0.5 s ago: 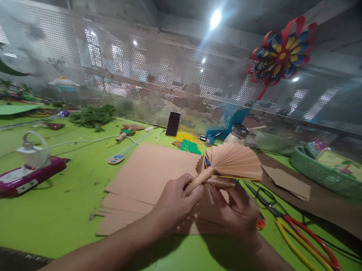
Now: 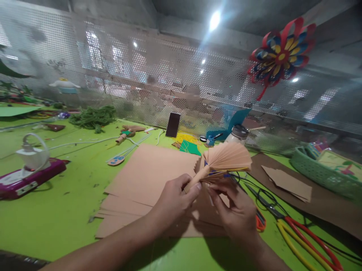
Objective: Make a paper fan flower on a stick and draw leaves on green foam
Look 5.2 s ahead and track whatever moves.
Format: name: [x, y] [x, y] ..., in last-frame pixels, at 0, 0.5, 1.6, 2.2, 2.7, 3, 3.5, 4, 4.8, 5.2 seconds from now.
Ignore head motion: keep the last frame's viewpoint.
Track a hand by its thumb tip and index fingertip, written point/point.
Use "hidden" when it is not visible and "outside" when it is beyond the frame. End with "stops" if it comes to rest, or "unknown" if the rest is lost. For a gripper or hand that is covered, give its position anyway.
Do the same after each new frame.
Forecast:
brown paper fan flower on a stick: [213, 165] [210, 162] [206, 152] [215, 159] [214, 158] stops
left hand: [199, 186]/[193, 195] [194, 183]/[190, 192] [193, 177]/[193, 181] [203, 185]/[198, 188] [204, 187]/[198, 191] [206, 186]/[200, 190] [207, 186]/[199, 192] [207, 185]/[198, 190] stops
right hand: [212, 191]/[211, 191] [209, 195]/[207, 199] [223, 182]/[220, 184] [228, 172]/[220, 181] [227, 171]/[218, 180] [228, 171]/[219, 179] [228, 170]/[218, 179] [229, 171]/[220, 174] [227, 173]/[223, 172] [228, 173]/[223, 172]

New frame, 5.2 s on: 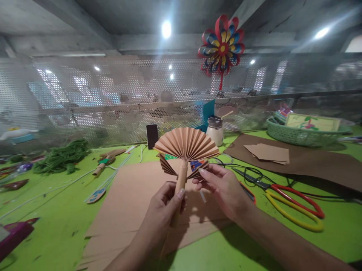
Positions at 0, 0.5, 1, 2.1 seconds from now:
brown paper fan flower on a stick: [185, 160] [183, 159] [177, 156] [154, 156]
left hand: [186, 189]/[184, 196] [185, 189]/[183, 195] [178, 185]/[176, 190] [156, 174]/[158, 171]
right hand: [200, 171]/[198, 170] [199, 171]/[198, 172] [199, 174]/[197, 175] [189, 206]/[191, 214]

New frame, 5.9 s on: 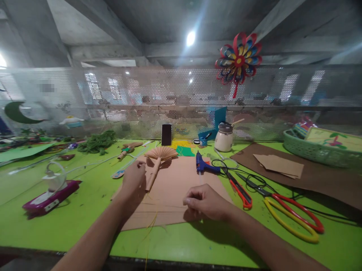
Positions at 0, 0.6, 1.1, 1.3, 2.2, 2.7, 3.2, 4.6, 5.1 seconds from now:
left hand: [144, 160]/[143, 163] [160, 165]/[162, 164] [196, 178]/[202, 185] [193, 180]/[198, 187] [189, 187]/[189, 195] [188, 185]/[190, 195] [189, 184]/[192, 190] [200, 209]/[192, 213] unknown
right hand: [182, 204]/[188, 209] [182, 193]/[190, 198] [194, 174]/[200, 192] [192, 178]/[198, 195] [190, 181]/[195, 198] [191, 180]/[193, 197] [192, 178]/[191, 196] [185, 139]/[186, 139] [184, 151]/[185, 151]

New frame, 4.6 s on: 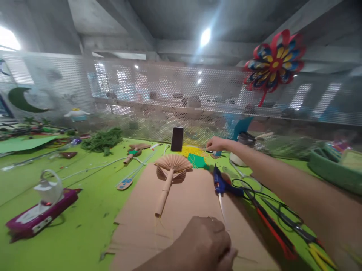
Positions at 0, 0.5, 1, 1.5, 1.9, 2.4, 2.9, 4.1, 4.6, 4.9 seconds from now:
green foam sheet: [197, 161] [199, 162] [198, 157] [206, 125] [223, 148] [237, 203] [224, 191] [221, 188] stops
right hand: [203, 147]/[203, 146] [197, 159]/[198, 158] [197, 150]/[197, 149] [211, 121]/[211, 119] [234, 137]/[232, 138] [238, 181]/[237, 180] [259, 170]/[240, 183] [237, 191]/[240, 205] stops

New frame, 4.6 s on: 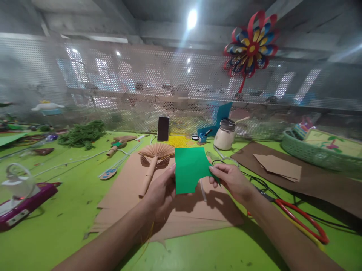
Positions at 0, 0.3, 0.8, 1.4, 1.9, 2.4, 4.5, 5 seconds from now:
green foam sheet: [191, 168] [191, 169] [190, 171] [192, 167] [191, 169] [189, 171] [190, 177] [194, 186]
left hand: [179, 165]/[186, 162] [182, 166]/[188, 166] [180, 168]/[182, 168] [178, 168]/[179, 173] [180, 172]/[178, 174] [176, 166]/[181, 168] [185, 177]/[184, 171] [188, 182]/[188, 181]
right hand: [209, 168]/[211, 178] [208, 170]/[211, 179] [207, 171]/[209, 179] [210, 168]/[212, 176] [208, 170]/[209, 178] [207, 171]/[208, 179] [216, 163]/[216, 157] [214, 151]/[215, 148]

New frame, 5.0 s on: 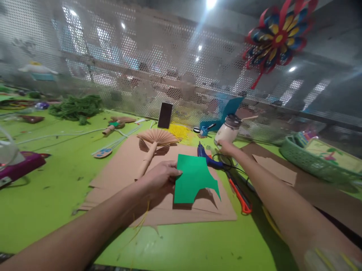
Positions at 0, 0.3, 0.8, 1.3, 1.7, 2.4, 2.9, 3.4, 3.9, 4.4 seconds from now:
green foam sheet: [194, 177] [195, 171] [223, 199] [224, 200] [221, 188] [201, 175] [200, 175] [198, 177] [199, 178] [194, 183]
white pen: hidden [226, 138] [249, 136] [251, 142] [258, 148] [263, 156] [267, 159] [266, 158] [270, 166] [265, 170]
left hand: [188, 172]/[187, 171] [187, 167]/[187, 169] [193, 199]/[213, 191] [193, 198]/[206, 187] [190, 181]/[205, 179] [192, 172]/[187, 177] [191, 172]/[187, 176] [191, 173]/[187, 176] [193, 175]/[190, 177] [188, 184]/[183, 182]
right hand: [215, 146]/[215, 143] [220, 137]/[221, 135] [255, 146]/[253, 141] [252, 149]/[252, 147] [257, 153]/[257, 149] [269, 153]/[265, 155] [270, 151]/[271, 160] [274, 150]/[261, 154] [265, 154]/[263, 159] [256, 160]/[253, 160]

